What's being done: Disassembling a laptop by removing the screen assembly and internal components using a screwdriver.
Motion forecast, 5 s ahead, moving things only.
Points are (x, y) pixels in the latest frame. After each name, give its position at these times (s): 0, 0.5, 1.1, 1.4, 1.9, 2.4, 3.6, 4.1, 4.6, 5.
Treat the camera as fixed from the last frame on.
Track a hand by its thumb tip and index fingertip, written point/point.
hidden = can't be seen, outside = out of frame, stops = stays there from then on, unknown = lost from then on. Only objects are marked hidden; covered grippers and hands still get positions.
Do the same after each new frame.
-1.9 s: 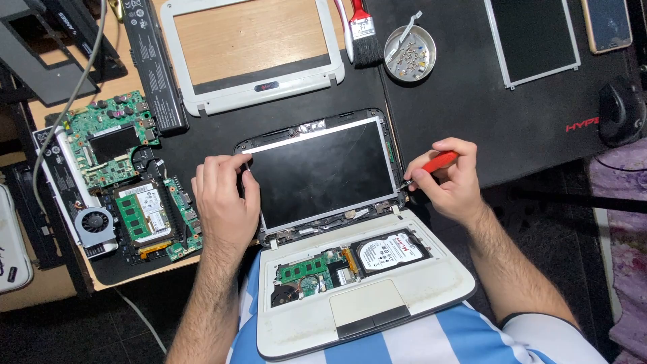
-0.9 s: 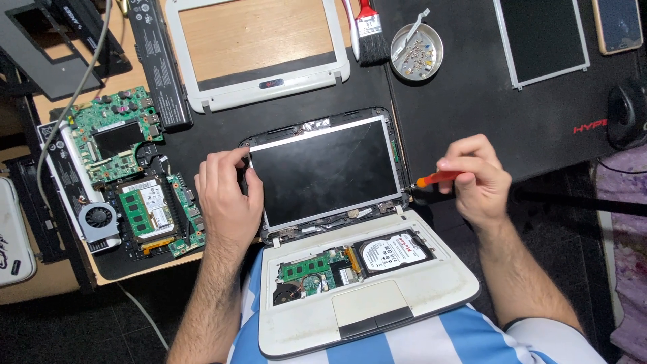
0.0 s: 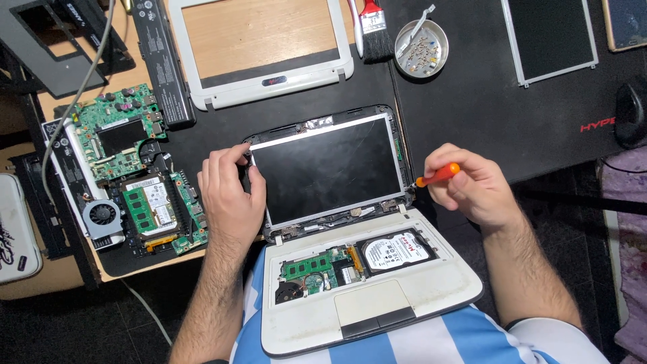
red and orange screwdriver: (436, 176) (439, 179) (451, 150) (477, 79) (492, 60) (274, 200) (252, 233) (257, 235) (259, 226) (255, 227)
white netbook laptop: (346, 229) (345, 229) (346, 229) (344, 231) (343, 229) (336, 238) stops
left hand: (249, 170)/(247, 147) (249, 170)/(245, 147) (249, 170)/(247, 147) (250, 170)/(246, 150) (249, 170)/(246, 149) (248, 173)/(249, 152) (248, 169)/(251, 165) stops
right hand: (455, 172)/(434, 166) (443, 189)/(443, 165) (486, 135)/(465, 124) (448, 78)/(458, 67) (471, 49)/(477, 53) (266, 224)/(259, 194) (243, 242)/(236, 234) (262, 255)/(257, 250) (262, 225)/(245, 231) (259, 241)/(239, 231)

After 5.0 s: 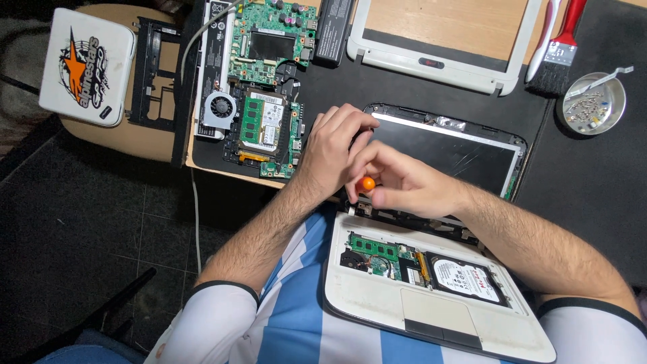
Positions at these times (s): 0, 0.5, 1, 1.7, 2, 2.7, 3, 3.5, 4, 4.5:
red and orange screwdriver: (366, 184) (360, 181) (364, 185) (414, 156) (605, 113) (612, 176) (594, 204) (597, 215) (643, 210) (629, 173)
white netbook laptop: (414, 230) (414, 229) (413, 229) (415, 232) (416, 232) (424, 230) (426, 231) (425, 233) (438, 231) (443, 197)
scratched LCD panel with silver frame: (437, 167) (436, 167) (436, 166) (435, 173) (432, 174) (439, 173) (440, 173) (445, 175) (464, 163) (470, 129)
left hand: (369, 129)/(375, 125) (371, 131)/(376, 124) (370, 130)/(375, 125) (367, 132)/(376, 128) (366, 132)/(373, 125) (371, 150)/(377, 132) (358, 149)/(354, 134) (359, 169)/(367, 127) (369, 157)/(370, 104) (390, 131)/(372, 67)
right hand: (366, 198)/(347, 180) (360, 190)/(345, 181) (364, 194)/(340, 177) (429, 151)/(407, 146) (547, 112)/(569, 108) (603, 176)/(575, 176) (600, 206)/(561, 202) (594, 219)/(559, 219) (640, 217)/(591, 215) (609, 183)/(571, 187)

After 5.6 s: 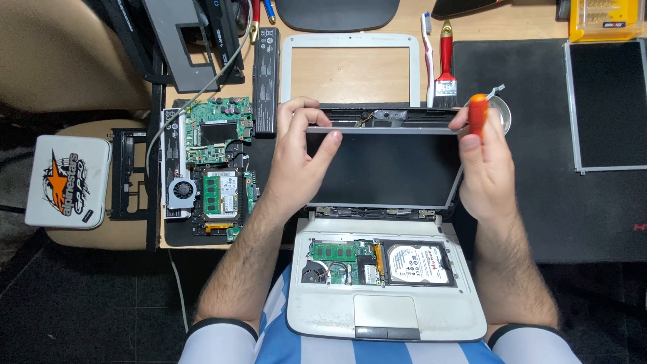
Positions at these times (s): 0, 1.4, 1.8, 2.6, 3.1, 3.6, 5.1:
red and orange screwdriver: (477, 114) (521, 217) (512, 237) (502, 205) (447, 206) (449, 206) (476, 193)
scratched LCD panel with silver frame: (382, 168) (394, 208) (388, 232) (375, 243) stops
left hand: (336, 132)/(327, 127) (311, 211)/(314, 205) (308, 228)/(314, 233) (345, 220)/(347, 214) (395, 205)/(386, 203) (395, 204)/(385, 201) (291, 209)/(306, 211)
right hand: (472, 133)/(449, 125) (457, 207)/(494, 222) (463, 243)/(489, 243) (480, 216)/(470, 220) (425, 215)/(437, 198) (423, 213)/(442, 199) (464, 204)/(473, 167)

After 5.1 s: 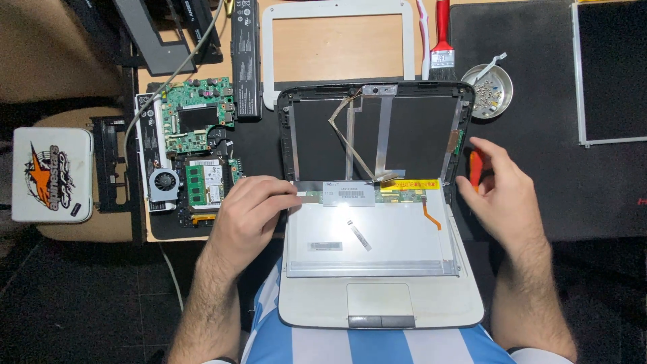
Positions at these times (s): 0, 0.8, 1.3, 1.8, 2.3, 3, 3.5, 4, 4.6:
scratched LCD panel with silver frame: (370, 229) (431, 221) (624, 80) (595, 78) (564, 82) (550, 79) (539, 76) (542, 75) (535, 76)
left hand: (280, 197)/(296, 199) (320, 206)/(326, 199) (282, 170)/(268, 135) (294, 169)/(276, 137) (294, 169)/(279, 144) (292, 169)/(276, 144) stops
right hand: (463, 182)/(472, 143) (494, 233)/(469, 210) (594, 151)/(625, 147) (566, 138)/(624, 125) (561, 146)/(621, 127) (551, 143)/(599, 110) (549, 147)/(579, 110) (523, 131)/(568, 93) (481, 143)/(526, 90)

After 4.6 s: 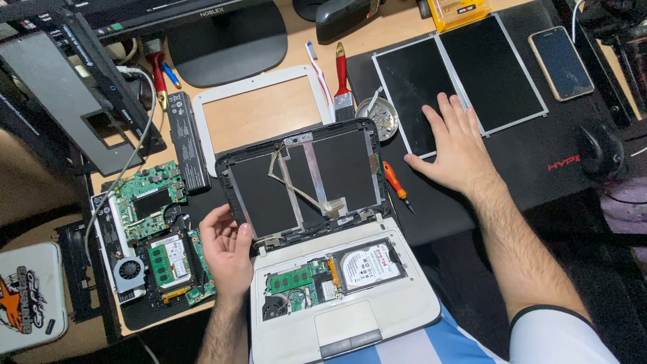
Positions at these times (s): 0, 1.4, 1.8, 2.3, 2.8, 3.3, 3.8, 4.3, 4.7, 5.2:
white netbook laptop: (322, 232) (323, 232) (323, 233) (323, 232) (323, 235) (324, 235) (323, 237) (322, 237) (315, 230) (299, 204)
round metal dish of screws: (378, 119) (378, 119) (378, 119) (378, 119) (377, 120) (387, 121) (386, 130) (384, 124) stops
left hand: (245, 226)/(225, 208) (244, 227)/(224, 210) (245, 226)/(224, 209) (244, 226)/(225, 208) (243, 226)/(224, 207) (238, 227)/(226, 206) (239, 227)/(225, 206) (248, 239)/(237, 211) (259, 261)/(227, 217) (252, 232)/(212, 196)
right hand: (407, 158)/(426, 108) (412, 149)/(435, 100) (410, 141)/(427, 102) (411, 142)/(428, 105) (390, 138)/(391, 135) (399, 138)/(398, 137) (399, 145)/(397, 145) (393, 210)/(390, 190) (417, 223)/(386, 194) (368, 226)/(359, 177)

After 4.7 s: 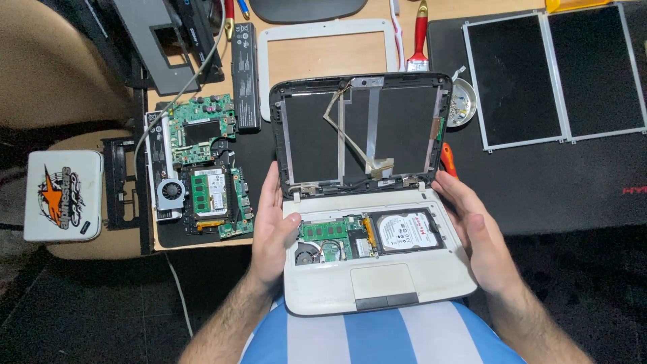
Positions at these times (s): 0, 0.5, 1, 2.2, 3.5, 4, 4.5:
red and orange screwdriver: (448, 160) (448, 160) (448, 160) (456, 163) (456, 138) (460, 141) (388, 209)
white netbook laptop: (361, 196) (350, 166) (349, 145) (357, 146) (360, 151) stops
left hand: (300, 213)/(275, 163) (296, 184)/(264, 139) (347, 180)/(320, 131) (330, 193)/(285, 146) (335, 214)/(281, 153) (287, 187)/(281, 164) (286, 186)/(284, 159)
right hand: (479, 213)/(442, 177) (425, 203)/(419, 153) (352, 189)/(367, 135) (446, 172)/(460, 158) (444, 139)/(472, 117) (451, 136)/(479, 119) (381, 216)/(399, 193)

